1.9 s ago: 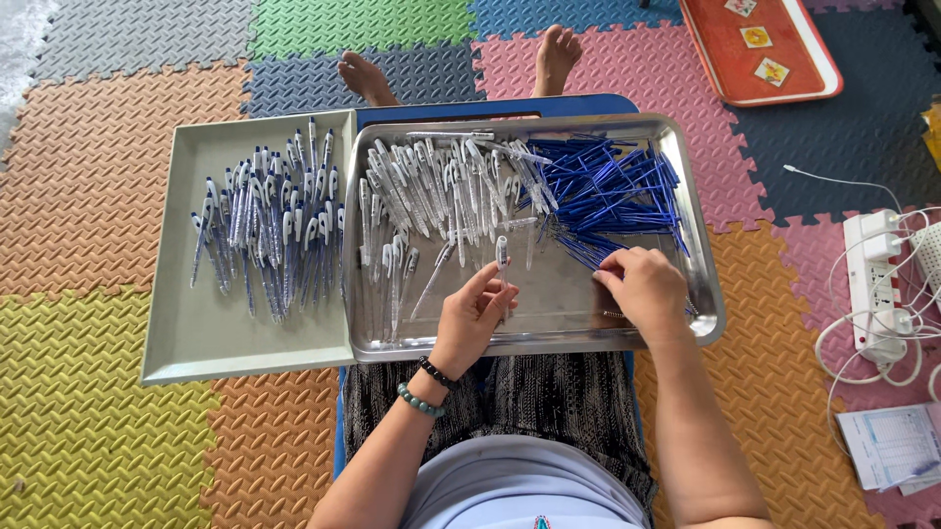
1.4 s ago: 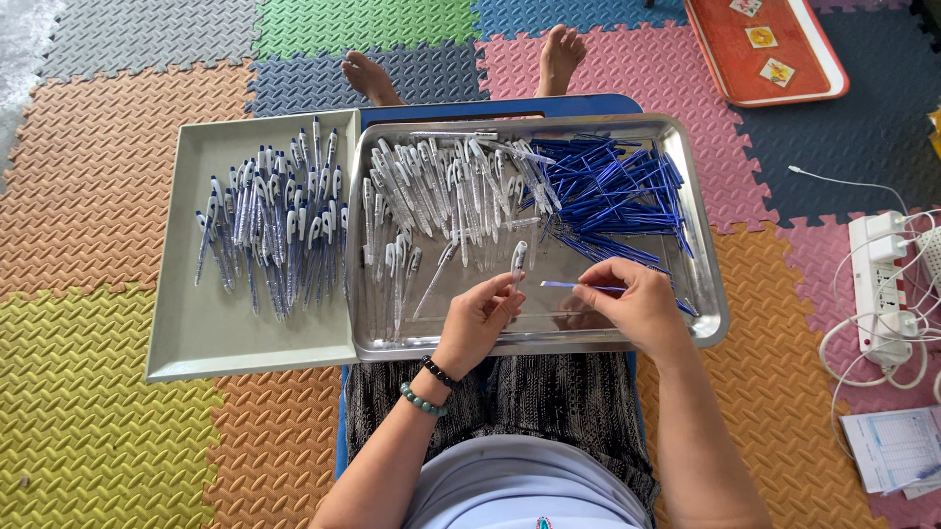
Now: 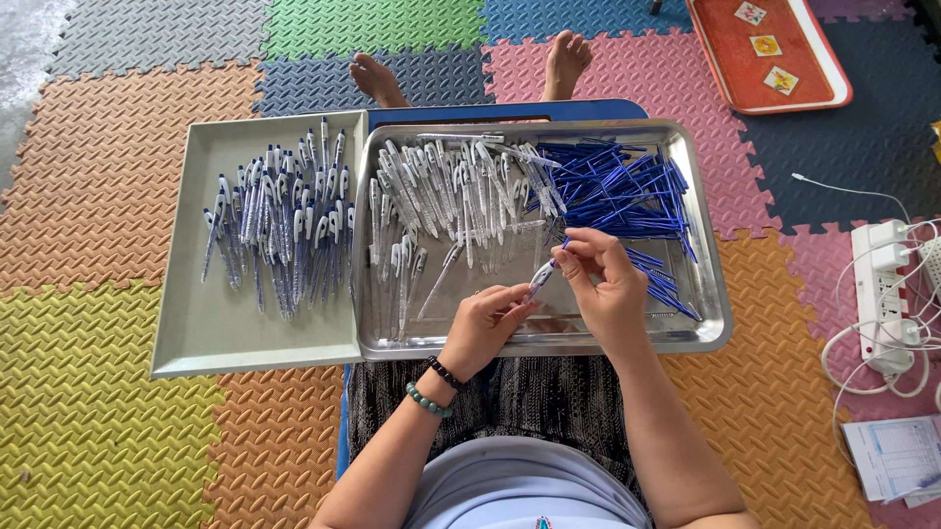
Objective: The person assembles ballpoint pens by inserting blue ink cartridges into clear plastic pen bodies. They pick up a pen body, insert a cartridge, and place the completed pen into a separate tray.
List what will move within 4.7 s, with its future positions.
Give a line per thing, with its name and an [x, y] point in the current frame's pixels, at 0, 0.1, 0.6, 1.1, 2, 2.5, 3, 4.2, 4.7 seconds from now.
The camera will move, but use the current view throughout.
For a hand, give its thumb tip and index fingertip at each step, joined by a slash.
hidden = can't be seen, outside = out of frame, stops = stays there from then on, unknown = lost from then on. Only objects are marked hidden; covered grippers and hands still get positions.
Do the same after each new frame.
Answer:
short dark blue pen part: hidden hidden hidden hidden [561, 237] [578, 250] [565, 243] stops
right hand: [558, 254]/[570, 234] [557, 255]/[559, 243] [665, 240]/[671, 238] [621, 249]/[623, 244] [566, 259]/[567, 218] [580, 244]/[585, 222] [565, 248]/[574, 222] [566, 243]/[567, 226] [566, 246]/[561, 232]

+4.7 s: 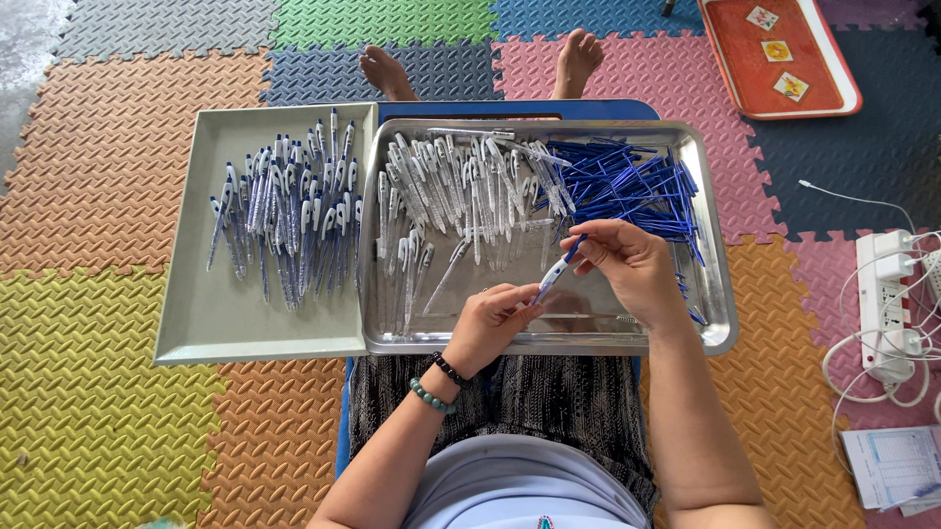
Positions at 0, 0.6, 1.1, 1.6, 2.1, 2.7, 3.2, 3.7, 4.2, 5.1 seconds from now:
clear pen body with white clip: [545, 285] [548, 284] [546, 284] [547, 286] [548, 284] [548, 286] [548, 285] [549, 285] [543, 278] [525, 270]
short dark blue pen part: [575, 247] [577, 246] [576, 249] [578, 250] [581, 249] [578, 249] [578, 248] [582, 251] [585, 244] [605, 237]
left hand: [538, 309]/[540, 286] [539, 308]/[542, 285] [539, 308]/[541, 286] [538, 310]/[542, 287] [541, 310]/[542, 286] [542, 310]/[543, 287] [539, 310]/[541, 289] [543, 311]/[542, 290] [529, 296]/[525, 284] [513, 285]/[517, 278]
right hand: [577, 244]/[572, 230] [579, 241]/[578, 231] [575, 246]/[572, 235] [576, 249]/[573, 238] [579, 243]/[584, 238] [580, 244]/[579, 233] [576, 246]/[572, 237] [578, 247]/[589, 236] [588, 239]/[593, 230] [626, 230]/[619, 224]

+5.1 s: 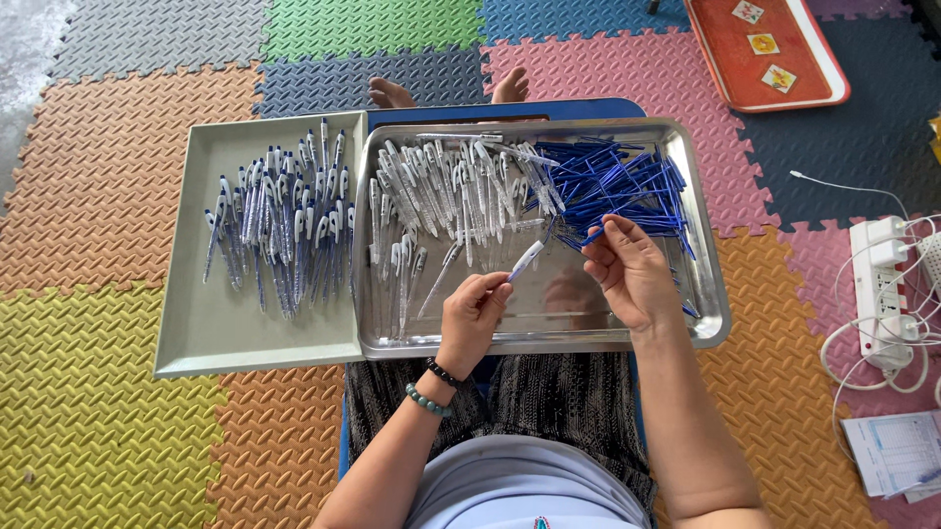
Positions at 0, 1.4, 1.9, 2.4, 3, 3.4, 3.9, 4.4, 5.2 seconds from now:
short dark blue pen part: [594, 235] [571, 245] [575, 247] [572, 247] [562, 246] [565, 243] [562, 245] [567, 246] [570, 244]
right hand: [614, 227]/[607, 222] [580, 240]/[580, 227] [579, 243]/[582, 231] [573, 244]/[581, 232] [556, 245]/[567, 234] [563, 237]/[568, 229] [562, 242]/[560, 226] [561, 244]/[566, 236] [569, 243]/[566, 230]

